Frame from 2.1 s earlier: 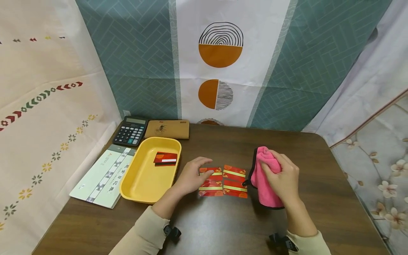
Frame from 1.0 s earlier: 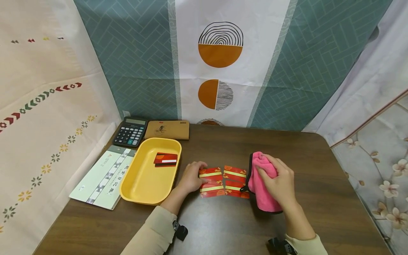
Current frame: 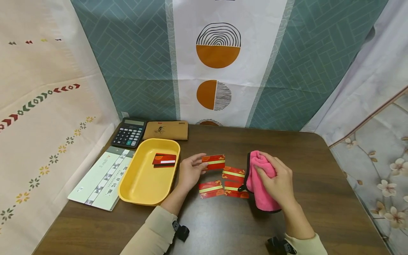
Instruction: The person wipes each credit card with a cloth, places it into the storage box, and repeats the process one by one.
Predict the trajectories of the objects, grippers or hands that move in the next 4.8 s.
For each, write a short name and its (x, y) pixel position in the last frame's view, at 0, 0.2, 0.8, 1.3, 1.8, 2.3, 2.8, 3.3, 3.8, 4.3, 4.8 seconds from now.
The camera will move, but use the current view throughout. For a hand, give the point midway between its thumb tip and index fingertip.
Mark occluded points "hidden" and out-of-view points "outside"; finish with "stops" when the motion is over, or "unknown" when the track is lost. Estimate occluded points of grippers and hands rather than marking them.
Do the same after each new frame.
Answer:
pink cloth with black trim: (260, 181) (257, 180) (248, 178) (238, 179) (240, 176) (237, 178) (248, 174) (240, 174) (245, 171) (240, 172) (249, 171)
red credit card with gold stripe: (214, 162) (218, 159) (229, 156) (237, 155) (237, 155) (237, 155) (233, 157) (234, 151) (233, 155) stops
left hand: (205, 159) (208, 155) (218, 152) (223, 154) (225, 157) (225, 156) (223, 156) (221, 151) stops
right hand: (256, 160) (252, 160) (241, 156) (231, 158) (231, 157) (228, 160) (240, 155) (234, 156) (240, 151) (234, 154) (245, 151)

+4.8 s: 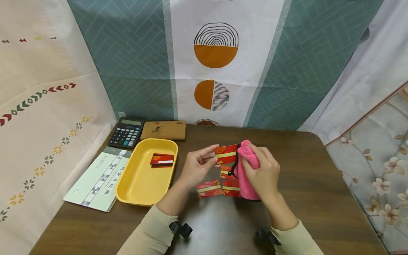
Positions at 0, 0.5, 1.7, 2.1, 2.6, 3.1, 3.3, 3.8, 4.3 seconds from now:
pink cloth with black trim: (247, 171) (256, 172) (247, 175) (243, 174) (234, 178) (235, 178) (236, 175) (235, 177) (236, 179)
red credit card with gold stripe: (229, 154) (224, 155) (221, 151) (224, 154) (236, 155) (232, 151) (235, 152) stops
left hand: (217, 153) (212, 153) (208, 147) (211, 150) (222, 156) stops
right hand: (243, 151) (255, 151) (241, 154) (236, 152) (227, 157) (225, 159) (226, 157) (227, 157) (229, 159)

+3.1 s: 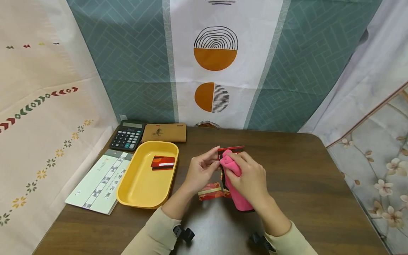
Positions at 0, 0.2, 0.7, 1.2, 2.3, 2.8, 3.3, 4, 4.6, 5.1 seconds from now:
pink cloth with black trim: (235, 180) (236, 177) (235, 178) (236, 180) (255, 176) (258, 178) (260, 179) (260, 180) stops
red credit card with gold stripe: (232, 153) (234, 154) (236, 156) (237, 156) (209, 151) (178, 140) (159, 148) (163, 159) (163, 164) (163, 164)
left hand: (219, 156) (221, 156) (222, 157) (222, 158) (195, 148) (163, 138) (146, 145) (152, 156) (170, 150) (213, 164)
right hand: (225, 161) (225, 159) (227, 159) (229, 161) (250, 155) (254, 156) (257, 158) (257, 160) (259, 160) (261, 161)

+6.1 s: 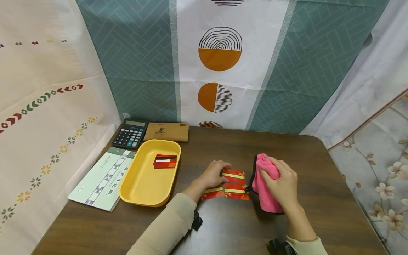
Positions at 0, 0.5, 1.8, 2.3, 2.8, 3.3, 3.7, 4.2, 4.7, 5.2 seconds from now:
pink cloth with black trim: (266, 183) (265, 184) (252, 177) (245, 175) (242, 179) (252, 177) (249, 178) (244, 181) (256, 176) (257, 175)
red credit card with gold stripe: (233, 176) (231, 173) (237, 157) (237, 155) (243, 154) (237, 157) (236, 159) (236, 157) (229, 153) (227, 150)
left hand: (229, 174) (226, 168) (228, 153) (231, 154) (229, 154) (226, 155) (226, 157) (223, 155) (215, 149) (214, 152)
right hand: (262, 163) (262, 163) (245, 158) (238, 155) (235, 161) (245, 156) (243, 158) (237, 162) (252, 156) (254, 155)

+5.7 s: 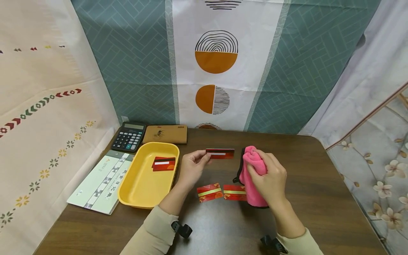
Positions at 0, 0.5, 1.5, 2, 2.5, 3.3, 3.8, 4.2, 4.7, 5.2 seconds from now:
pink cloth with black trim: (253, 177) (244, 179) (239, 176) (240, 176) (238, 177) (246, 174) (247, 172) (249, 175) (242, 181) (257, 175)
red credit card with gold stripe: (220, 154) (225, 153) (227, 155) (229, 155) (236, 154) (231, 155) (232, 155) (232, 154) (236, 154) (231, 158)
left hand: (209, 153) (213, 152) (222, 157) (223, 157) (223, 156) (220, 155) (221, 155) (221, 155) (224, 157) (217, 158)
right hand: (250, 157) (238, 159) (229, 158) (231, 157) (229, 157) (236, 154) (236, 153) (238, 157) (229, 165) (249, 155)

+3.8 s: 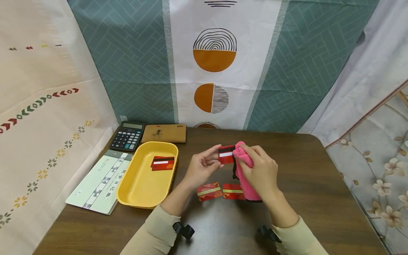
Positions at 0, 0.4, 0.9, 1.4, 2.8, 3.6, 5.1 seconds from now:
pink cloth with black trim: (245, 171) (248, 175) (241, 180) (256, 174) (258, 176) (258, 177) (266, 178)
red credit card with gold stripe: (231, 154) (231, 153) (235, 154) (230, 157) (163, 152) (163, 160) (160, 168)
left hand: (220, 154) (220, 154) (223, 156) (216, 157) (150, 147) (153, 156) (205, 191)
right hand: (235, 153) (237, 156) (228, 164) (248, 155) (252, 157) (251, 159) (260, 158)

